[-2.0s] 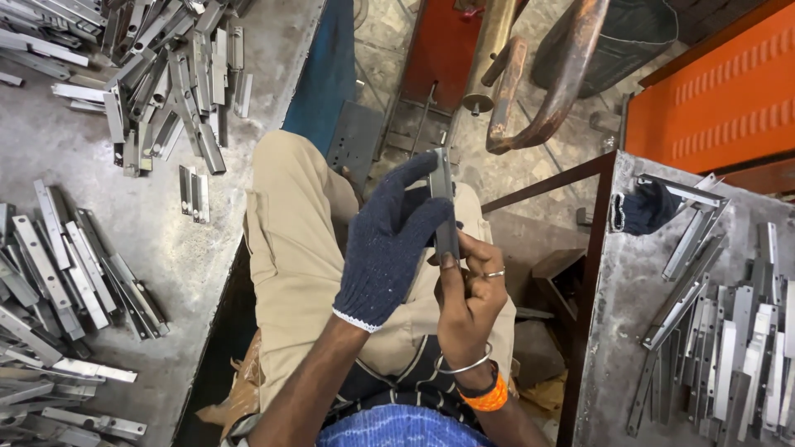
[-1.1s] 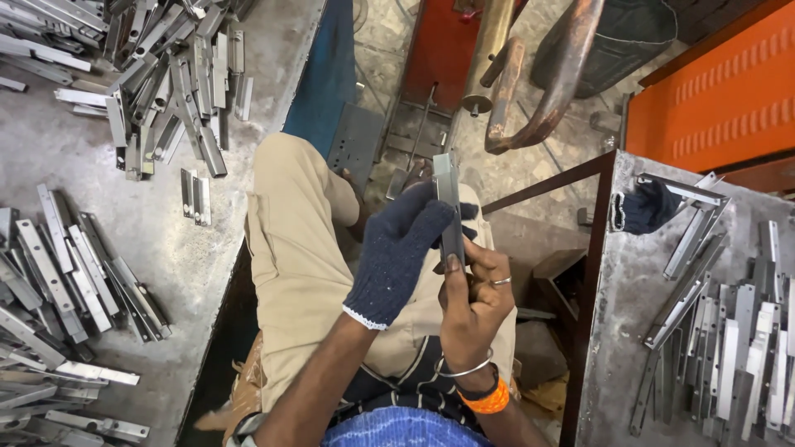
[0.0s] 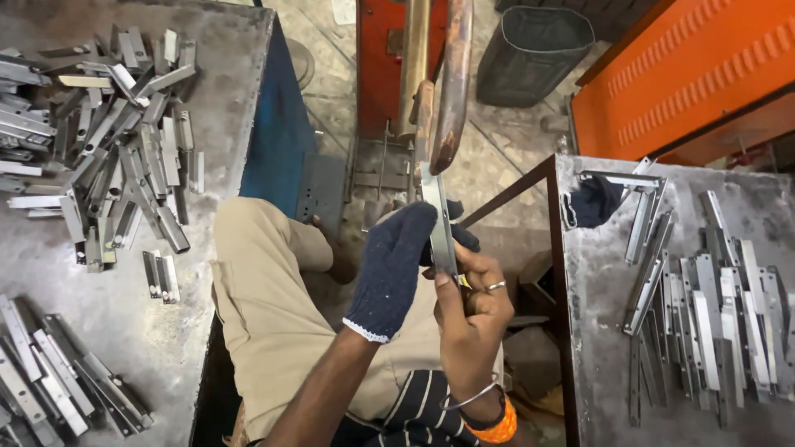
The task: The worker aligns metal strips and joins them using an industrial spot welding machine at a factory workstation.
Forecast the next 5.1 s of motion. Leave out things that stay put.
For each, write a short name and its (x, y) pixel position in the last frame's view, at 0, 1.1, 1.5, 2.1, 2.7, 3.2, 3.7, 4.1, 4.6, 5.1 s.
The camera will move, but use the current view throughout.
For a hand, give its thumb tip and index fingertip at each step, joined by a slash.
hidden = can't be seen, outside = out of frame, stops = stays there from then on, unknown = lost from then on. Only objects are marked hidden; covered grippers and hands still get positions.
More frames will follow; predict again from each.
long metal strip with holes: (439, 223) (438, 222) (433, 214) (431, 161) (442, 185) (310, 218) (191, 291) (88, 354) stops
short metal angle piece: (169, 278) (169, 278) (169, 278) (169, 278) (169, 278) (169, 278) (169, 278) (169, 278) (254, 243) (478, 264)
left hand: (425, 211)/(454, 215) (421, 212)/(447, 212) (417, 204)/(431, 203) (428, 225)/(423, 190) (426, 258)/(415, 213) (283, 238)/(296, 223) (31, 381)/outside (154, 295)/(142, 305) (236, 272)/(238, 272) (489, 279)/(489, 276)
right hand: (443, 271)/(453, 247) (442, 262)/(448, 249) (429, 280)/(440, 223) (435, 228)/(442, 174) (435, 260)/(445, 214) (325, 266)/(320, 259) (215, 328)/(207, 317) (240, 310)/(235, 304) (299, 258)/(293, 256) (495, 256)/(490, 261)

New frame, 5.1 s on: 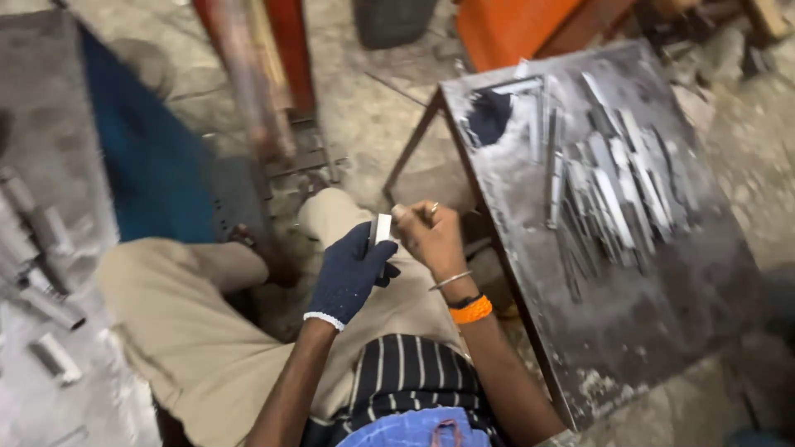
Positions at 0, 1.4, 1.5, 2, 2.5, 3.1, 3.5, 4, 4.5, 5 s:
short metal angle piece: (381, 230) (282, 237) (263, 245) (308, 217) (284, 245) hidden hidden hidden hidden hidden
long metal strip with holes: hidden (343, 268) (327, 273) (372, 198) (292, 234) (256, 238) (272, 238) stops
left hand: (391, 243)/(393, 238) (345, 220)/(348, 207) (339, 220)/(343, 209) (317, 227)/(328, 219) (270, 246)/(286, 230) (249, 253)/(271, 226) (271, 257)/(282, 228) (273, 257)/(280, 221) (271, 249)/(286, 224) (269, 250)/(289, 235)
right hand: (397, 215)/(396, 222) (392, 271)/(379, 253) (372, 272)/(361, 256) (350, 226)/(349, 201) (324, 256)/(311, 236) (299, 273)/(288, 243) (310, 271)/(302, 244) (312, 270)/(304, 243) (307, 276)/(297, 246) (308, 271)/(295, 242)

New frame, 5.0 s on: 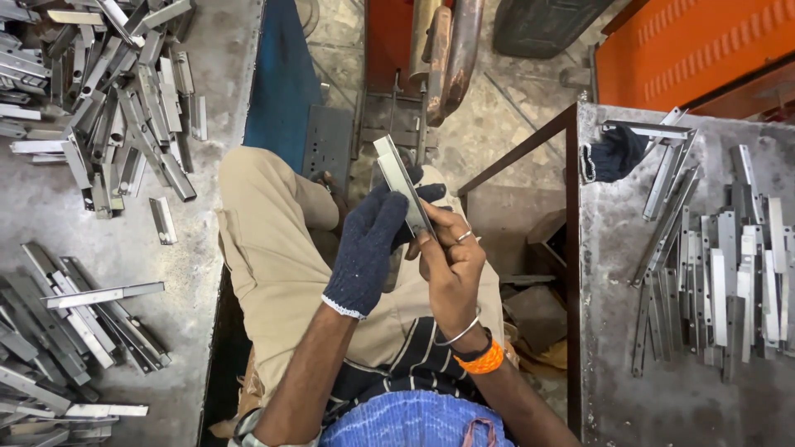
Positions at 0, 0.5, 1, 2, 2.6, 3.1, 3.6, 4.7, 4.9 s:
long metal strip with holes: (404, 190) (406, 191) (428, 190) (454, 158) (448, 82) (456, 125) (361, 155) hidden hidden
left hand: (398, 201)/(415, 196) (399, 201)/(416, 190) (423, 205)/(439, 186) (447, 149)/(461, 144) (452, 162)/(433, 105) (470, 207)/(442, 145) (342, 179)/(373, 168) (178, 222)/(172, 229) (198, 191)/(202, 199)
right hand: (420, 234)/(419, 204) (422, 235)/(422, 206) (440, 236)/(443, 213) (450, 218)/(466, 163) (444, 167)/(456, 99) (451, 204)/(471, 143) (374, 221)/(383, 187) (285, 264)/(280, 250) (311, 238)/(305, 226)

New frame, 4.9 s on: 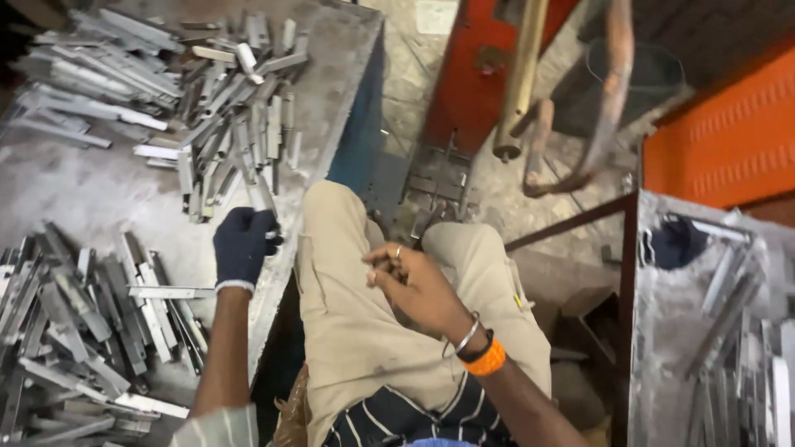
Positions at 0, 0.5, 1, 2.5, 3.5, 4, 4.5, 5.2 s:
short metal angle piece: hidden (493, 254) (543, 285) (484, 259) (456, 269) hidden hidden hidden
long metal strip with holes: hidden hidden hidden (485, 262) (492, 255) (462, 253) (479, 249) (491, 249)
left hand: (269, 213)/(270, 221) (491, 267)/(482, 251) (539, 284)/(545, 266) (492, 259)/(495, 251) (448, 261)/(452, 243) (458, 256)/(474, 249) (482, 266)/(490, 258) (489, 264)/(504, 249)
right hand: (370, 277)/(365, 263) (481, 256)/(480, 258) (672, 350)/(717, 357) (497, 305)/(502, 284) (508, 287)/(504, 269) (474, 297)/(472, 267) (489, 299)/(494, 268) (499, 298)/(507, 269)

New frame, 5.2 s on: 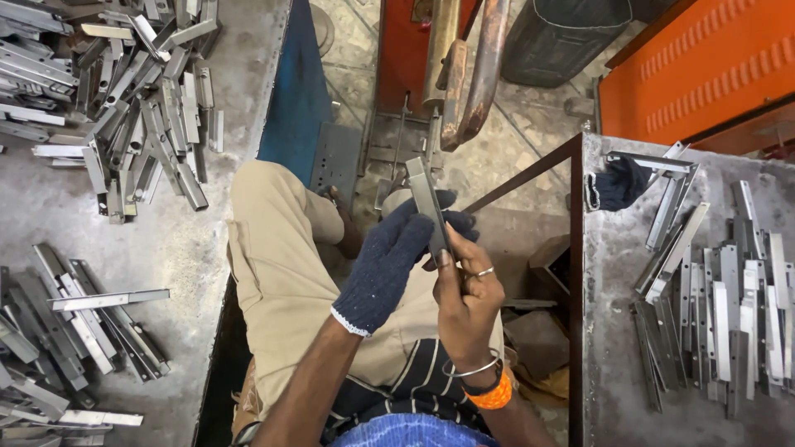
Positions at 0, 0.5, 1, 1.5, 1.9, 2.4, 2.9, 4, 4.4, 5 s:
long metal strip with holes: (429, 209) (462, 186) (459, 186) (457, 118) (461, 116) (466, 156) (239, 217) (13, 279) stops
short metal angle piece: hidden hidden hidden hidden hidden hidden hidden hidden (178, 222) (380, 184)
short gray metal channel: (191, 187) (191, 187) (191, 187) (191, 187) (191, 187) (191, 187) (191, 187) (197, 197) (172, 215) (185, 219)
left hand: (426, 223)/(442, 207) (455, 194)/(480, 190) (455, 181)/(478, 181) (446, 170)/(444, 140) (468, 192)/(449, 129) (466, 224)/(448, 170) (246, 228)/(253, 227) (210, 217)/(198, 231) (198, 227)/(200, 242) (355, 203)/(360, 185)
right hand: (443, 258)/(448, 227) (470, 235)/(473, 208) (464, 228)/(469, 199) (462, 185)/(477, 129) (462, 192)/(476, 135) (461, 219)/(476, 173) (317, 268)/(321, 248) (328, 274)/(325, 254) (328, 273)/(322, 255) (373, 195)/(379, 170)

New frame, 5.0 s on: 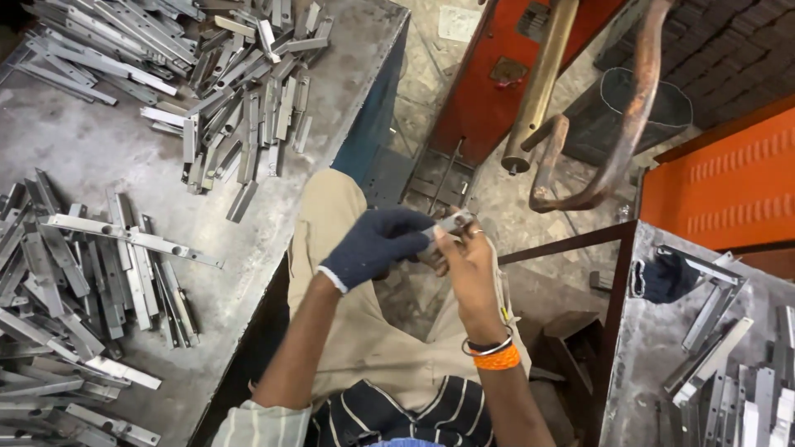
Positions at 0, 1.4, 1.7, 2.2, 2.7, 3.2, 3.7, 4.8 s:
short metal angle piece: (447, 226) (504, 285) (513, 283) (540, 289) (495, 266) (483, 263) (511, 262) (460, 259)
long metal strip with holes: hidden (731, 347) (725, 342) (683, 331) (563, 316) (523, 305) (529, 283) (546, 317)
left hand: (421, 239)/(427, 222) (516, 285)/(517, 286) (522, 288)/(525, 275) (543, 284)/(551, 280) (491, 254)/(505, 256) (484, 258)/(493, 259) (511, 269)/(522, 275) (466, 249)/(472, 254)
right hand: (438, 235)/(447, 212) (689, 359)/(698, 372) (692, 363)/(701, 370) (647, 343)/(639, 339) (587, 283)/(592, 278) (517, 312)/(523, 284) (541, 302)/(532, 291) (532, 308)/(571, 278)

